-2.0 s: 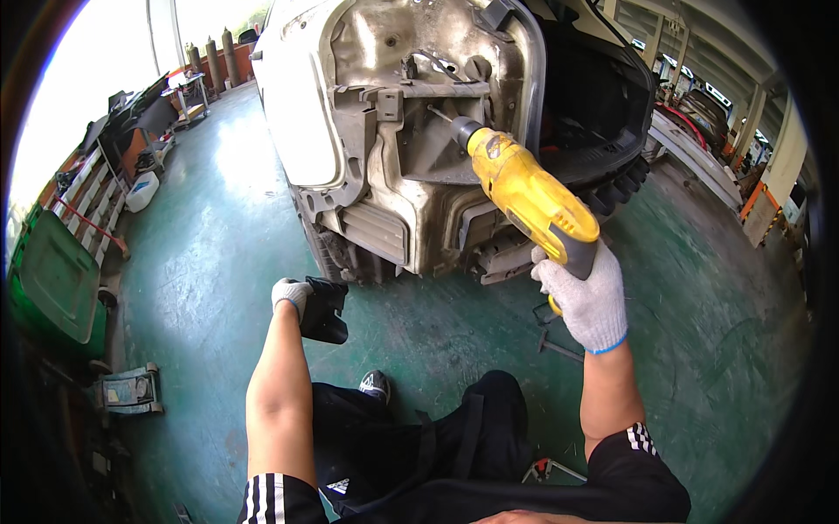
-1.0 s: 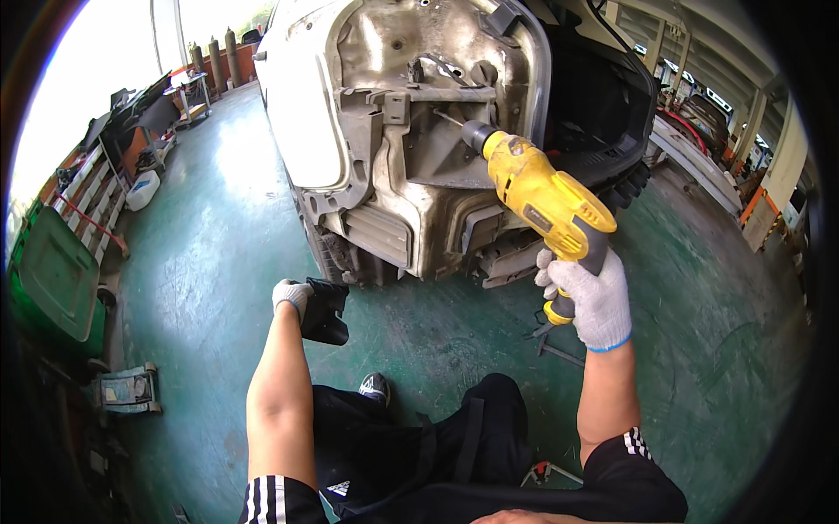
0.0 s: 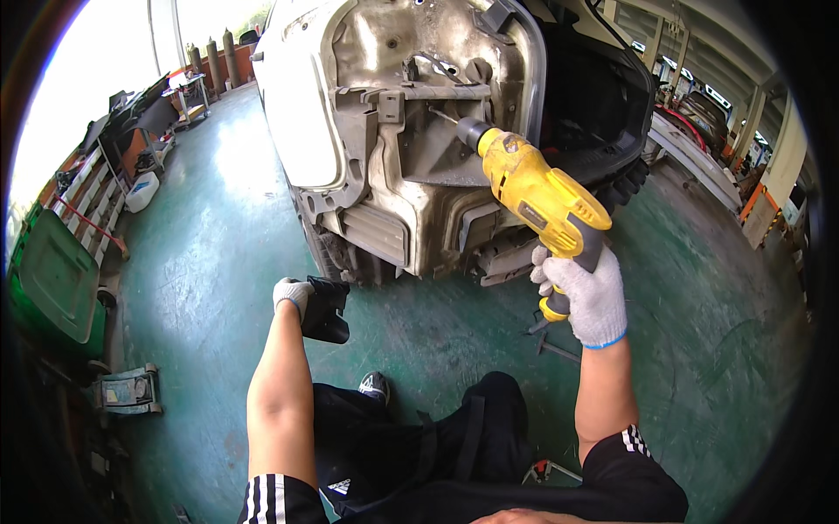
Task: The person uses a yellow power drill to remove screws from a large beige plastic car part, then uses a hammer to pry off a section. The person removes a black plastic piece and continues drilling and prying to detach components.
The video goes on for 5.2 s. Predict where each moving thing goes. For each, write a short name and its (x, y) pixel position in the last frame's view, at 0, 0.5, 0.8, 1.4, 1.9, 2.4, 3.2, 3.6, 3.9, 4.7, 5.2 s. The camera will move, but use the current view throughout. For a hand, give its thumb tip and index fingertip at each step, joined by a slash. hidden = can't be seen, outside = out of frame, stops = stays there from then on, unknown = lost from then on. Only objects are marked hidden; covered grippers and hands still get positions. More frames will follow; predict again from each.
yellow power drill: (540, 199) (571, 249) (611, 295) (595, 332) (626, 300) (625, 317) (532, 411) (530, 417) stops
black plastic piece: (326, 312) (327, 310) (316, 313) (317, 314) (328, 308) (330, 308) (363, 310) (360, 320) (369, 318) stops
left hand: (311, 289)/(304, 286) (309, 289)/(303, 286) (302, 290)/(298, 286) (303, 289)/(299, 284) (314, 287)/(310, 282) (317, 283)/(314, 279) (360, 277)/(358, 265) (360, 291)/(357, 279) (367, 289)/(363, 276) (361, 284)/(357, 273) (361, 281)/(358, 270)
right hand: (550, 262)/(548, 239) (574, 312)/(565, 279) (594, 339)/(595, 322) (581, 371)/(582, 354) (605, 333)/(607, 318) (605, 348)/(605, 337) (530, 416)/(530, 416) (521, 208)/(527, 182) (443, 110)/(448, 86) (452, 97)/(443, 89) (457, 92)/(452, 85)

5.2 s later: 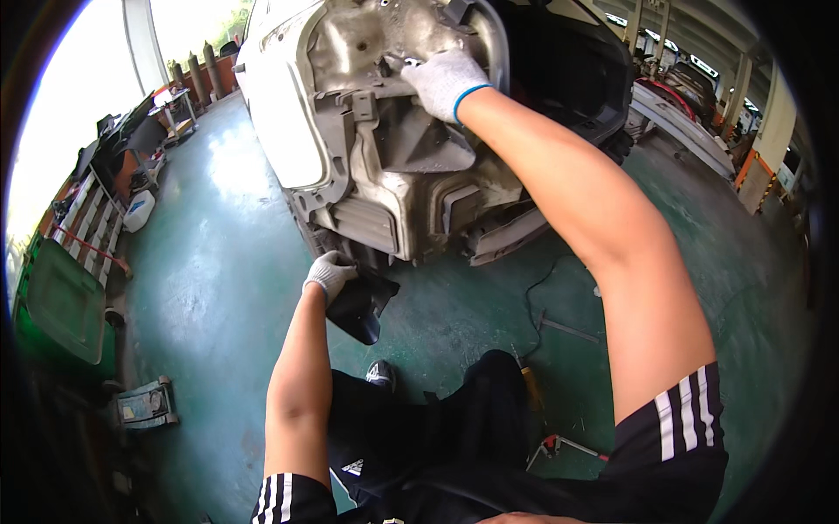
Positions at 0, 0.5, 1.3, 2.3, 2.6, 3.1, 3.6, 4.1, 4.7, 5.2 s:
black plastic piece: (362, 307) (357, 305) (365, 298) (348, 301) (347, 300) (343, 301) (327, 306) (327, 301) (309, 303) (267, 368)
grey metal bracket: (422, 131) (406, 130) (424, 120) (426, 129) (432, 123) (441, 112) (443, 133) (461, 200) (365, 330) (365, 330)
left hand: (353, 273)/(349, 264) (348, 277)/(344, 266) (358, 269)/(352, 260) (339, 273)/(334, 264) (338, 268)/(332, 260) (335, 266)/(328, 259) (313, 274)/(308, 267) (313, 275)/(308, 267) (291, 280)/(283, 276) (267, 363)/(266, 365)
right hand: (421, 86)/(417, 80) (437, 151)/(451, 167) (461, 137)/(470, 153) (458, 152)/(464, 172) (471, 142)/(479, 163) (486, 127)/(502, 145) (471, 154)/(479, 176) (475, 228)/(472, 254) (415, 346)/(419, 353) (566, 417)/(570, 422)

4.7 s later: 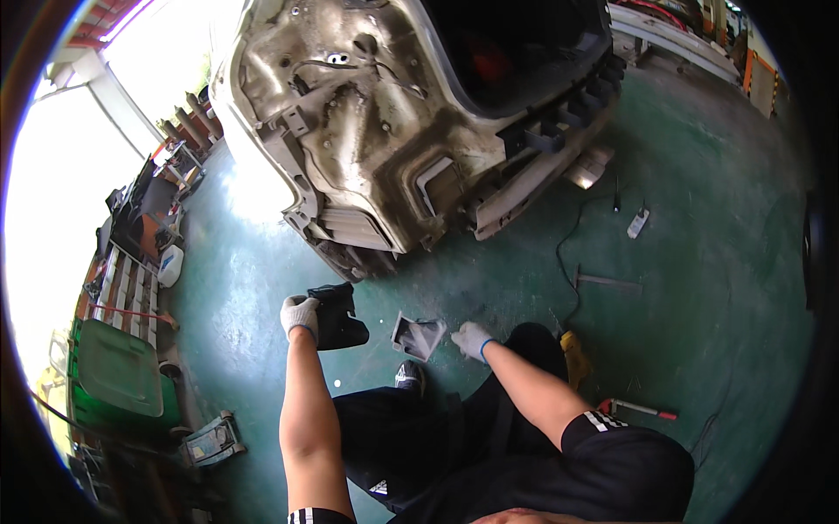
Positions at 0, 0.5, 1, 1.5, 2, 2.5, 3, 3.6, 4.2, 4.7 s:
yellow power drill: (574, 359) (574, 359) (579, 359) (589, 320) (473, 236) (427, 224) (430, 220) (445, 224) (448, 227) (427, 212)
black plastic piece: (337, 317) (320, 385) hidden hidden hidden hidden hidden hidden hidden hidden
left hand: (314, 301)/(307, 298) (315, 381)/(316, 383) (337, 438)/(331, 440) (316, 335)/(319, 335) (404, 168)/(427, 171) (385, 155)/(404, 159) (377, 158)/(397, 159) (368, 161)/(385, 154) (364, 158)/(384, 153) (358, 176)/(397, 152)
right hand: (451, 335)/(458, 340) (620, 379)/(626, 382) (570, 382)/(565, 383) (606, 343)/(609, 343) (488, 288)/(495, 264) (472, 281)/(483, 258) (463, 275)/(478, 246) (482, 279)/(490, 250) (484, 280)/(492, 253) (465, 274)/(475, 251)

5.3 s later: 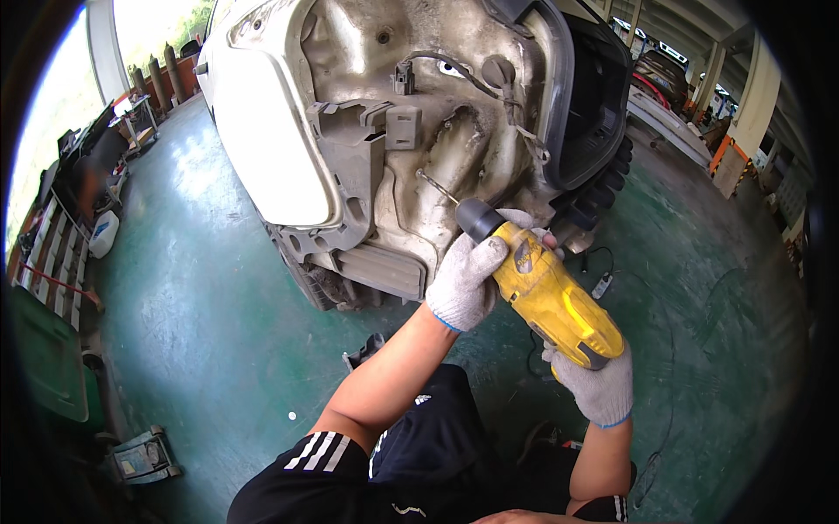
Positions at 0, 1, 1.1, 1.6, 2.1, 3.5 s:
yellow power drill: (553, 295) (547, 297) (547, 298) (544, 306) (544, 306) (488, 337)
left hand: (493, 243)/(527, 219) (348, 96)/(347, 84) (347, 96)/(345, 86) (350, 100)/(342, 95) stops
right hand: (550, 356)/(562, 330) (548, 358)/(556, 330) (550, 356)/(562, 329) (543, 362)/(557, 332) (538, 365)/(552, 334) (474, 398)/(517, 359)

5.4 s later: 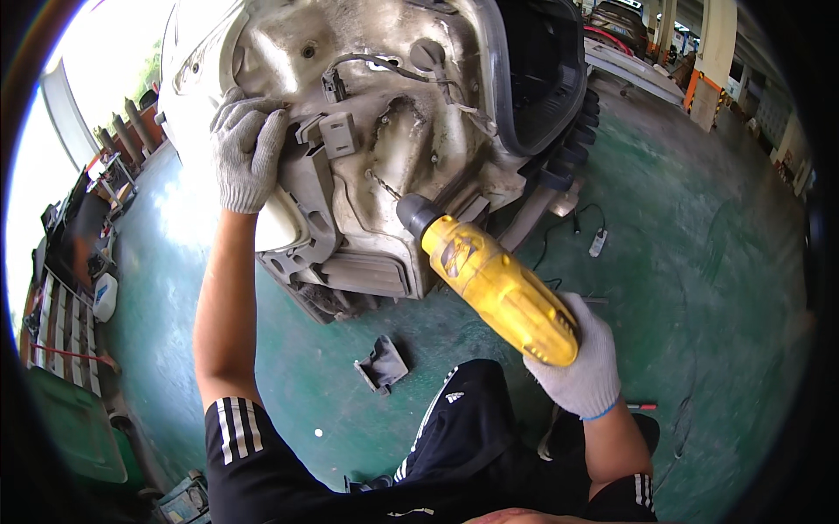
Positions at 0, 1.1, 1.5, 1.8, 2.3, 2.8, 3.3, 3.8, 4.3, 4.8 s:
yellow power drill: (496, 286) (560, 248) (562, 249) (562, 249) (563, 249) (565, 241) (560, 246) (556, 250) (547, 251) (549, 251)
left hand: (282, 116)/(279, 113) (266, 117)/(274, 105) (265, 118)/(272, 105) (267, 116)/(274, 104) (265, 119)/(271, 106) (262, 118)/(270, 106) (260, 117)/(266, 107) (256, 116)/(262, 108) (265, 117)/(267, 110) (263, 116)/(267, 108)
right hand: (525, 349)/(541, 307) (575, 306)/(573, 278) (576, 305)/(576, 276) (578, 305)/(576, 277) (577, 302)/(583, 269) (582, 287)/(575, 265) (571, 295)/(572, 271) (566, 299)/(571, 271) (558, 303)/(547, 273) (558, 302)/(553, 271)

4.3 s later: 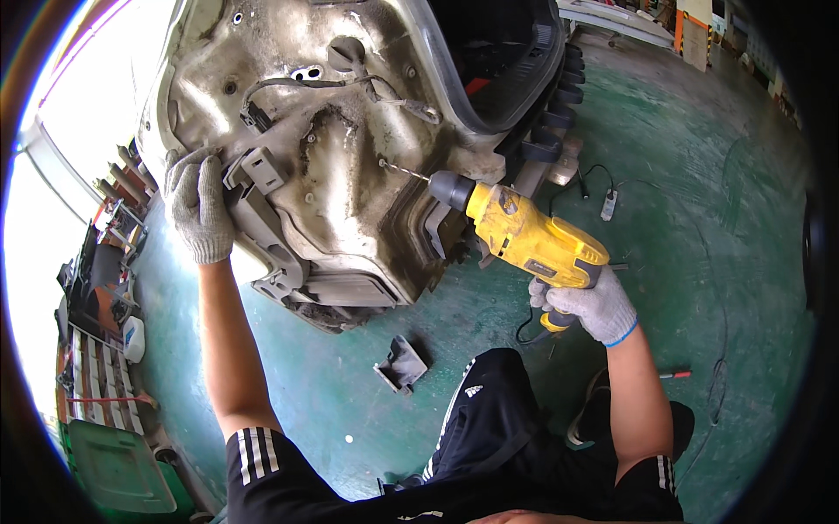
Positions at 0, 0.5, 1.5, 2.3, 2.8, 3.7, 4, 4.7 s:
yellow power drill: (535, 238) (537, 238) (550, 217) (540, 240) (543, 232) (545, 225) stops
right hand: (553, 297)/(540, 262) (553, 295)/(546, 259) (582, 281)/(566, 229) (564, 289)/(569, 250) (563, 287)/(555, 253) (569, 286)/(555, 251) (570, 287)/(556, 250) (572, 284)/(559, 243)

